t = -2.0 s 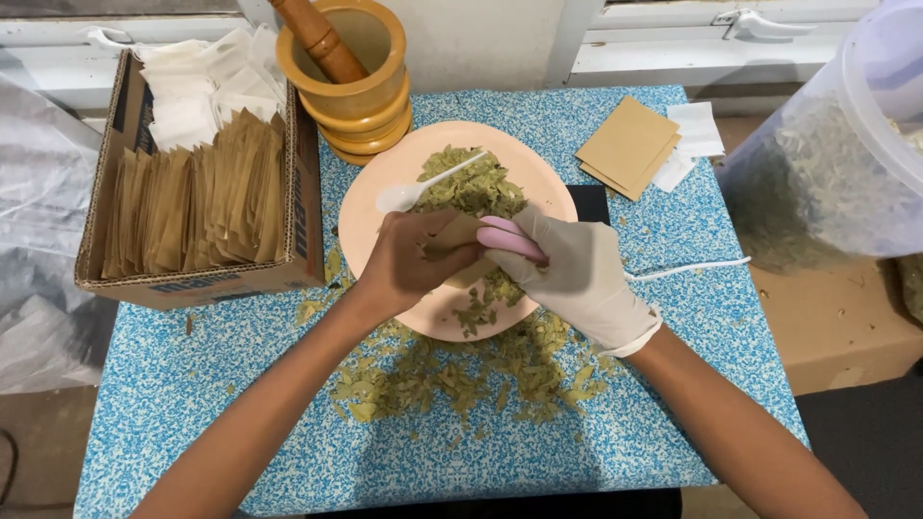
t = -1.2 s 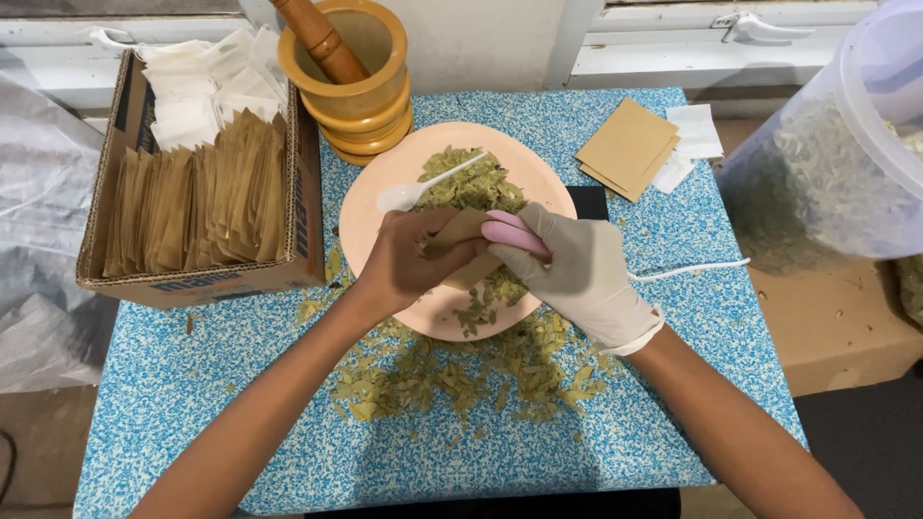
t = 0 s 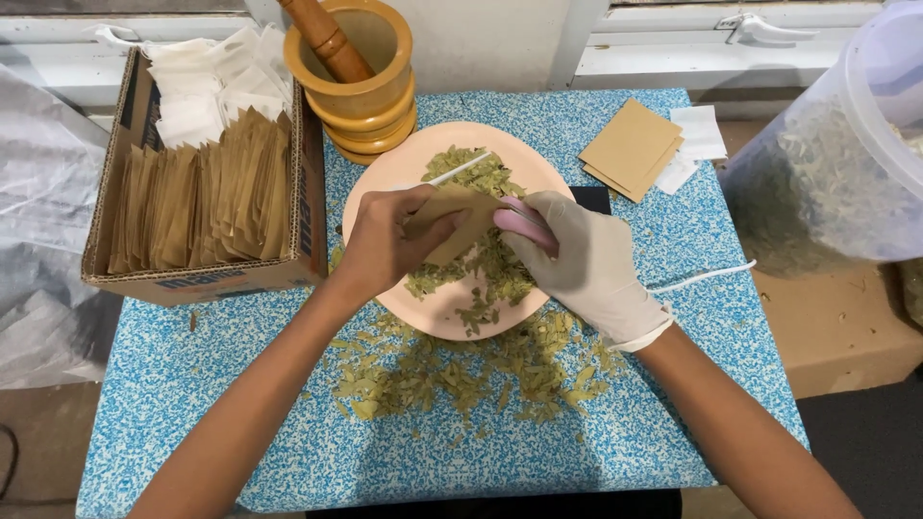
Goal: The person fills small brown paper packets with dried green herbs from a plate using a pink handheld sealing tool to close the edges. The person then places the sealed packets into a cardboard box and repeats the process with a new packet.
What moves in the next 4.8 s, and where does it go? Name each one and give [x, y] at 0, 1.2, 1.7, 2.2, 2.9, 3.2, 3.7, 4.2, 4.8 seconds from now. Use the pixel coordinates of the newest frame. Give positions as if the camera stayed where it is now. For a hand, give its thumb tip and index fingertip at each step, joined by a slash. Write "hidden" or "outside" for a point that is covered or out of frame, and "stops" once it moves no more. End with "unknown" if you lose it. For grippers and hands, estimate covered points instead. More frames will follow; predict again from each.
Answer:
brown paper packet: [456, 223] [455, 222] [463, 237] [465, 240] [465, 250] [464, 255] [467, 247] stops
left hand: [465, 210]/[453, 226] [462, 214]/[462, 218] [472, 227]/[466, 241] [475, 233]/[481, 234] [479, 213]/[480, 203] [476, 214]/[471, 220] [477, 223]/[477, 224] [482, 232]/[478, 242] [480, 238]/[475, 246]
right hand: [509, 236]/[519, 210] [512, 235]/[517, 215] [503, 243]/[509, 218] [504, 245]/[508, 230] [504, 244]/[510, 238] [500, 245]/[503, 235] [501, 242]/[505, 239] [506, 242]/[511, 232] [503, 245]/[508, 224]

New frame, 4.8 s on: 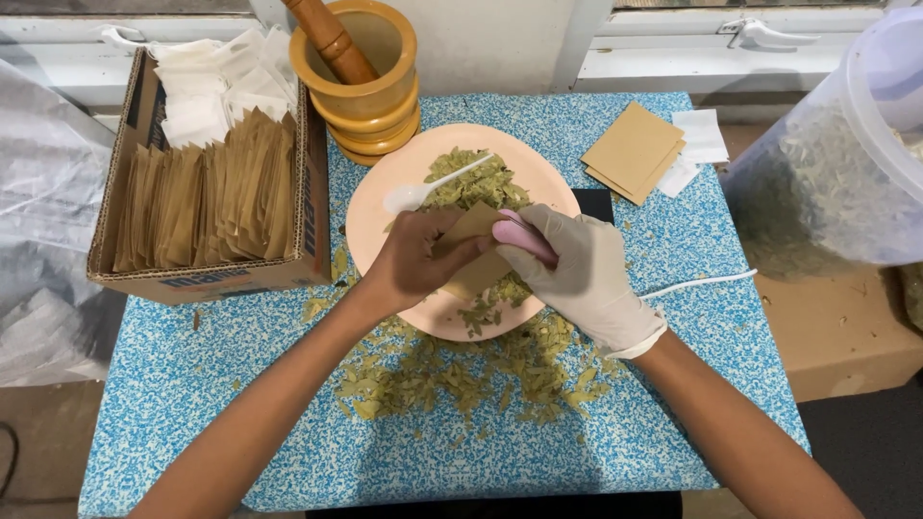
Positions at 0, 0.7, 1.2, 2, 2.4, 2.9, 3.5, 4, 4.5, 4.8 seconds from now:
left hand: [482, 240]/[477, 248] [490, 249]/[474, 268] [491, 251]/[479, 270] [490, 249]/[477, 271] [492, 251]/[477, 271] [496, 250]/[478, 273] [494, 254]/[479, 271] [493, 252]/[480, 271] [492, 252]/[478, 270] [494, 252]/[488, 269]

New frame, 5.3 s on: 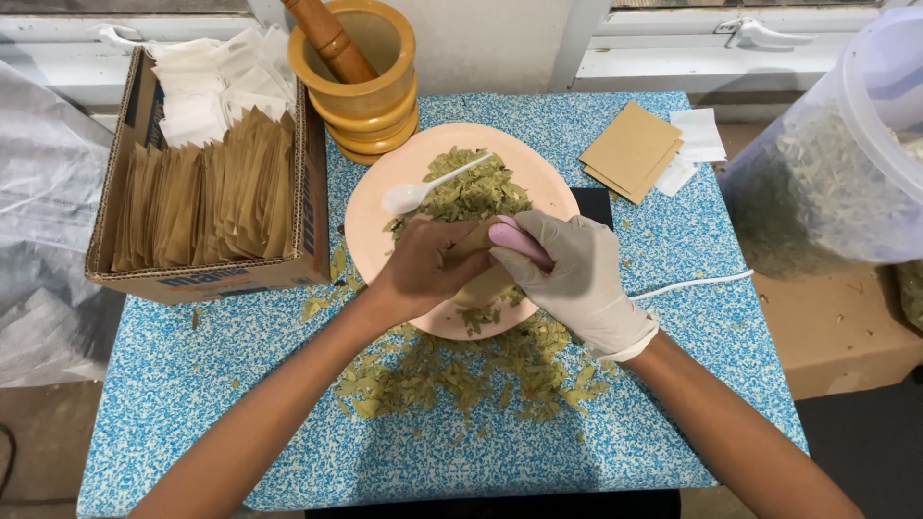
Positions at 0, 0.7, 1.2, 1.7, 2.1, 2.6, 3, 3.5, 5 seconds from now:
brown paper packet: [476, 257] [477, 256] [461, 230] [452, 224] [449, 215] [440, 212] [440, 208] [366, 183] [152, 217]
pink handheld heat sealer: [535, 252] [536, 250] [538, 240] [542, 237] [547, 227] [602, 214] [611, 199] [581, 245] [581, 245]
left hand: [490, 250]/[482, 266] [490, 251]/[482, 266] [473, 228]/[464, 237] [460, 221]/[460, 225] [457, 204]/[460, 216] [433, 183]/[444, 189] [435, 185]/[445, 176] [357, 179]/[362, 153] [151, 234]/[158, 189]
right hand: [499, 241]/[507, 242] [495, 241]/[506, 240] [503, 244]/[515, 217] [516, 237]/[519, 215] [510, 231]/[521, 204] [566, 202]/[623, 193] [581, 176]/[623, 155] [401, 177]/[388, 156] [146, 165]/[132, 167]

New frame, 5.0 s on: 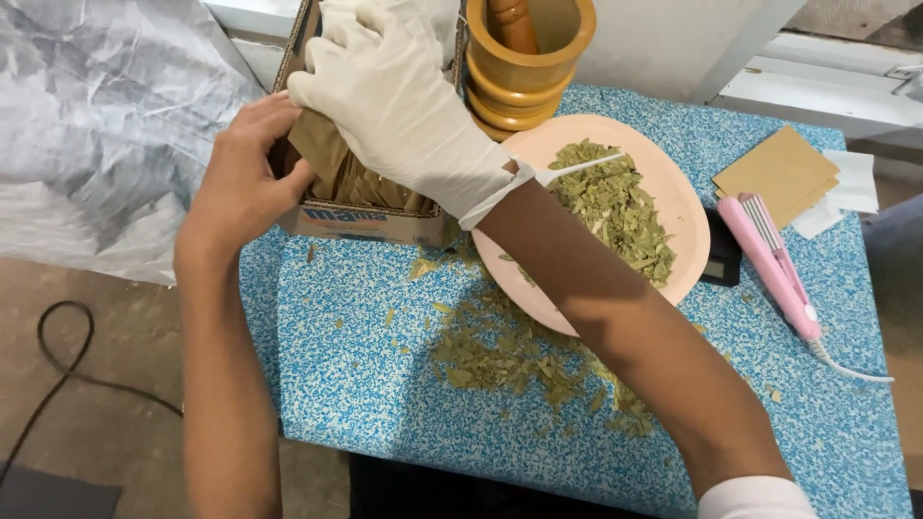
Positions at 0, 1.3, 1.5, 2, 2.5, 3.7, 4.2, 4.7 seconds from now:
brown paper packet: [320, 144] [298, 146] [305, 149] [307, 148] [304, 146] [301, 149] [299, 154] [322, 119]
left hand: [312, 162]/[326, 119] [307, 155]/[318, 91] [295, 152]/[332, 120] [304, 150]/[326, 133] [325, 163]/[330, 129] [308, 166]/[323, 129] [320, 158]/[334, 122] [329, 128]/[319, 94]
right hand: [333, 93]/[325, 92] [353, 79]/[340, 76] [364, 73]/[347, 72] [359, 82]/[331, 80] [357, 91]/[336, 89] [340, 103]/[310, 97] [333, 149]/[331, 148] [340, 96]/[292, 77]

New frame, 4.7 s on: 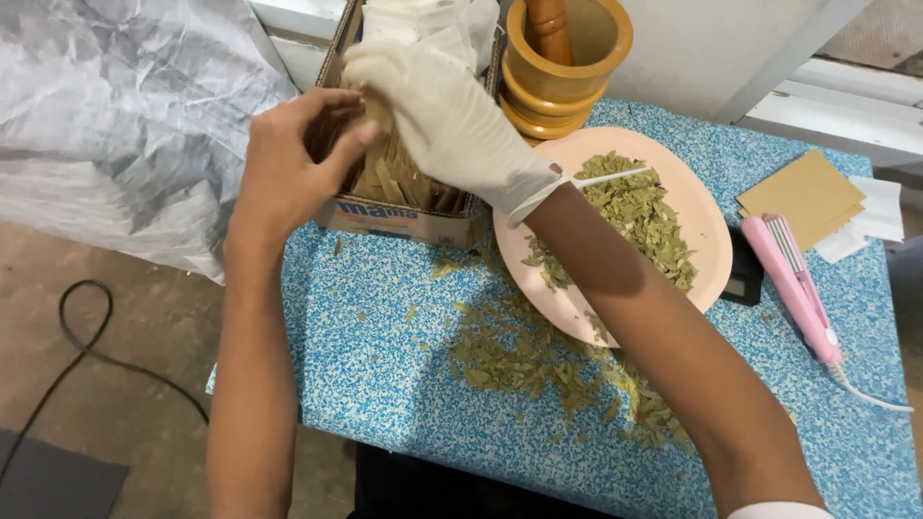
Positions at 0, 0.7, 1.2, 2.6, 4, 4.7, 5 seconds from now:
brown paper packet: [368, 118] [369, 105] [400, 109] hidden hidden hidden hidden
brown paper packet: [800, 198] [800, 198] [800, 198] [800, 198] [713, 131] [814, 114] [824, 153]
small white tea bag: [878, 209] [878, 209] [878, 209] [878, 209] hidden hidden outside
left hand: [374, 128]/[364, 95] [355, 138]/[342, 157] [387, 127]/[385, 102] [415, 162]/[409, 117] [662, 185]/[699, 174] [642, 215]/[654, 210] [582, 244]/[588, 219]
right hand: [387, 98]/[345, 77] [438, 108]/[397, 89] [441, 104]/[417, 78] [439, 113]/[407, 84] [727, 141]/[743, 131] [849, 131]/[837, 140] [856, 162]/[825, 183]

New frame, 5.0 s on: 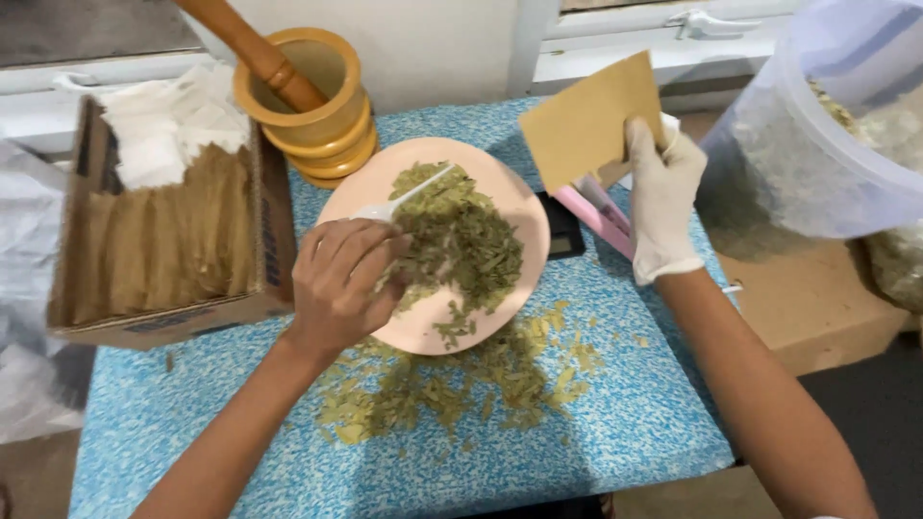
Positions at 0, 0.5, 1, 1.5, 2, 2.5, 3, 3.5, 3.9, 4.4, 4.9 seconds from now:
brown paper packet: [593, 121] [492, 257] [440, 329] [432, 305] [459, 299] [474, 295] [468, 309] [474, 344] [471, 325] [469, 292] [457, 295]
small white tea bag: [668, 130] hidden hidden hidden hidden hidden hidden hidden hidden [535, 284] [521, 293]
left hand: [411, 267]/[406, 242] [496, 368]/[445, 253] [487, 394]/[417, 222] [467, 306]/[439, 229] [480, 281]/[503, 269] [494, 294]/[515, 304] [480, 310]/[494, 320] [472, 357]/[500, 301] [484, 378]/[504, 266] [448, 321]/[481, 283] [446, 330]/[473, 264]
right hand: [627, 120]/[612, 145] [537, 249]/[526, 258] [471, 351]/[457, 341] [484, 319]/[466, 304] [486, 309]/[492, 330] [496, 313]/[516, 335] [499, 300]/[498, 327] [509, 324]/[499, 343] [491, 329]/[487, 321] [500, 312]/[512, 234] [503, 296]/[504, 236]

